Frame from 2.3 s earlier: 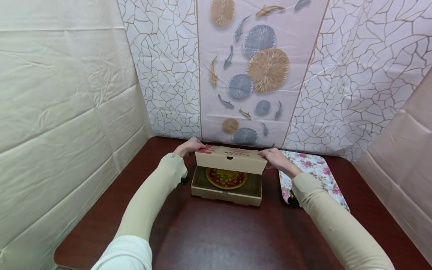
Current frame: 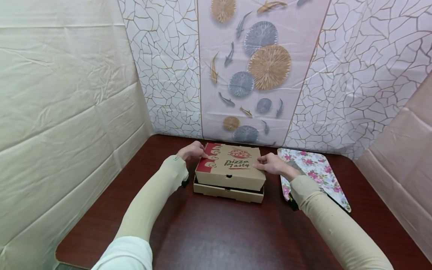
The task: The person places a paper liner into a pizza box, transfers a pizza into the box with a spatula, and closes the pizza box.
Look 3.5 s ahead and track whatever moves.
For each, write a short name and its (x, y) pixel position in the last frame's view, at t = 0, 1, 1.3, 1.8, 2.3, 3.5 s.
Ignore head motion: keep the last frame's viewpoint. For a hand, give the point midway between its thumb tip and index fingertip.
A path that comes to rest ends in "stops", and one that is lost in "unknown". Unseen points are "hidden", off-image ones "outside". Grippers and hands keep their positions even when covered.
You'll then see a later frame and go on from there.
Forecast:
left hand: (212, 155) (215, 160) (213, 165) stops
right hand: (259, 161) (258, 168) (258, 171) stops

